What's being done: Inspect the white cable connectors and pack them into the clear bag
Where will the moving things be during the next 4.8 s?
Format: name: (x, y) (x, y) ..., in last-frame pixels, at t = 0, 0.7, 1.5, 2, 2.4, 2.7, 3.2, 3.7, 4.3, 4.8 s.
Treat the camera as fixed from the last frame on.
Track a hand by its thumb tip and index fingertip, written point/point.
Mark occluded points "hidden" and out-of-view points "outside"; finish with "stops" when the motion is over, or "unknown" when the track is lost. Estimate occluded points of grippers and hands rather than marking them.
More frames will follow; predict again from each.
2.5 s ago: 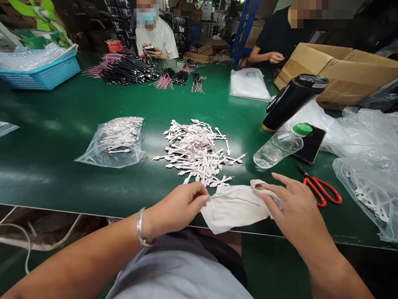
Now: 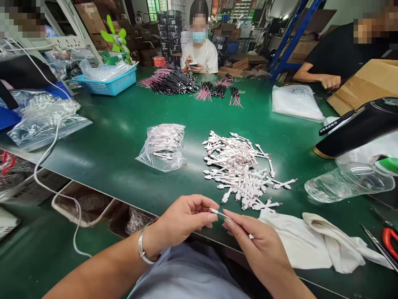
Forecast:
white cable connector: (220, 213) (213, 219) (219, 222) (218, 223) (158, 159) hidden hidden hidden hidden hidden
white cable connector: hidden hidden hidden hidden hidden hidden (214, 178) (231, 210) (222, 215) (165, 157)
left hand: (221, 219)/(218, 212) (211, 221)/(212, 213) (213, 223)/(213, 216) (215, 214)/(211, 219) (163, 169)/(170, 171) (162, 161)/(165, 167) (210, 180)/(208, 181) (220, 207)/(222, 210) (221, 200)/(214, 209) (164, 163)/(161, 169)
right hand: (229, 223)/(219, 213) (225, 229)/(218, 216) (234, 232)/(227, 221) (231, 224)/(227, 242) (226, 236)/(217, 229) (237, 250)/(228, 241) (262, 253)/(252, 244) (248, 223)/(241, 207) (232, 229)/(228, 243) (238, 241)/(229, 234)

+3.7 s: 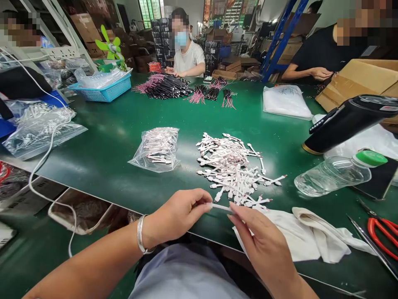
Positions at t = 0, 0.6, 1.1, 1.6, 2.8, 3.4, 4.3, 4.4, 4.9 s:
white cable connector: (221, 208) (212, 213) (158, 160) hidden hidden hidden hidden hidden hidden
small bunch of white cable connectors: hidden hidden hidden (220, 193) (201, 183) (191, 197) (200, 208) stops
left hand: (210, 205)/(213, 208) (210, 199)/(205, 208) (156, 166)/(155, 171) (223, 200)/(217, 189) (196, 187)/(193, 195) (202, 196)/(198, 199) (203, 206)/(211, 214) (204, 206)/(211, 214) (205, 206)/(213, 209)
right hand: (237, 219)/(230, 204) (222, 226)/(219, 240) (227, 238)/(219, 231) (248, 241)/(240, 233) (223, 184)/(220, 170) (212, 189)/(201, 182) (200, 218)/(196, 229) (200, 219)/(196, 231) (202, 218)/(200, 230)

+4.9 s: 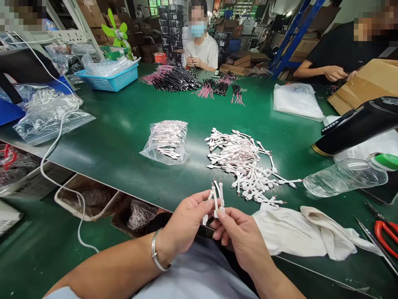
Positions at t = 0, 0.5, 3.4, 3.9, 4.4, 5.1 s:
small bunch of white cable connectors: (215, 200) (215, 203) (182, 173) hidden hidden hidden
white cable connector: hidden hidden (218, 193) (218, 193) (218, 193) (220, 204)
left hand: (220, 199)/(227, 202) (221, 201)/(221, 203) (179, 177)/(189, 181) (162, 155)/(166, 160) (173, 151)/(172, 154) (219, 203)/(227, 199)
right hand: (216, 210)/(213, 222) (212, 218)/(209, 235) unknown

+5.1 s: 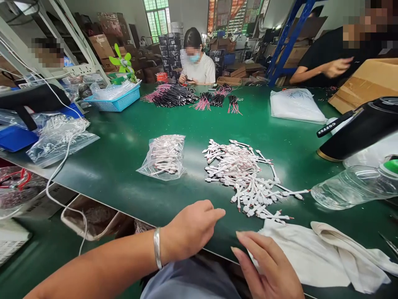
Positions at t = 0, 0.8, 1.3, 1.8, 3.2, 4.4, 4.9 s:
white cable connector: (219, 221) (222, 237) (224, 224) (230, 225) (232, 225) (226, 224) (202, 217)
white cable connector: hidden hidden (213, 179) (212, 185) (232, 223) (225, 223) (193, 219)
left hand: (215, 222)/(225, 216) (211, 225)/(204, 239) (209, 207)/(206, 216) (206, 185)/(204, 188) (224, 221)/(223, 222) (215, 232)/(225, 216) (180, 211)/(182, 217)
right hand: (239, 252)/(236, 237) (234, 247)/(228, 257) (237, 235)/(236, 247) (248, 235)/(244, 226) (248, 233)/(244, 235) (225, 240)/(219, 252) (214, 249)/(206, 234)

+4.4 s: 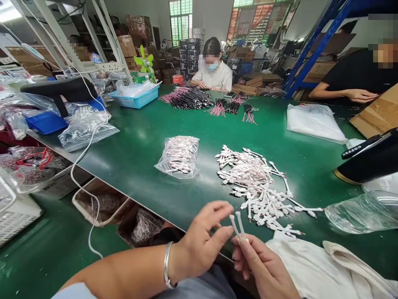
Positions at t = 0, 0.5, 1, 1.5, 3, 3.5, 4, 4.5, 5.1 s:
white cable connector: (236, 228) (212, 218) hidden hidden hidden hidden hidden hidden hidden
white cable connector: (241, 225) (213, 215) hidden hidden hidden hidden hidden hidden hidden
bunch of white cable connectors: hidden hidden hidden hidden (221, 180) (228, 192) (233, 198) (238, 199) (236, 208)
left hand: (232, 231)/(241, 219) (197, 207)/(198, 214) (174, 170)/(173, 172) (178, 161)/(178, 165) (211, 176)/(214, 180) (228, 193)/(227, 200) (246, 202)/(239, 207) (239, 206)/(243, 211) (239, 211)/(249, 216)
right hand: (239, 241)/(230, 252) (227, 248)/(219, 233) (225, 249)/(214, 237) (172, 195)/(176, 179) (235, 183)/(240, 168) (240, 192)/(238, 195) (232, 200)/(237, 196) (239, 203)/(238, 202) (240, 211)/(237, 208)

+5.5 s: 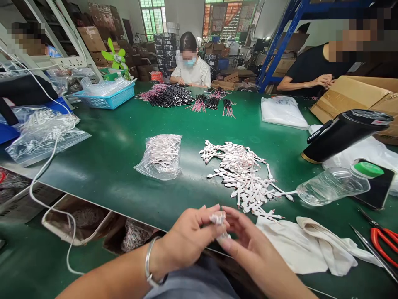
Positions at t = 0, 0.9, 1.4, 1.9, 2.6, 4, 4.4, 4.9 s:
bunch of white cable connectors: (220, 225) (212, 260) (213, 263) (220, 265) (212, 255) (221, 226) (220, 221) (222, 219)
left hand: (227, 224)/(233, 234) (215, 260)/(208, 272) (218, 255)/(215, 277) (224, 255)/(228, 239) (219, 232)/(218, 238) (222, 208)/(223, 208) (224, 202)/(224, 204) (222, 201)/(226, 203)
right hand: (223, 234)/(221, 208) (202, 279)/(198, 298) (203, 284)/(199, 290) (210, 289)/(204, 288) (225, 268)/(215, 279) (225, 240)/(222, 249) (232, 227)/(231, 249) (239, 221)/(247, 251)

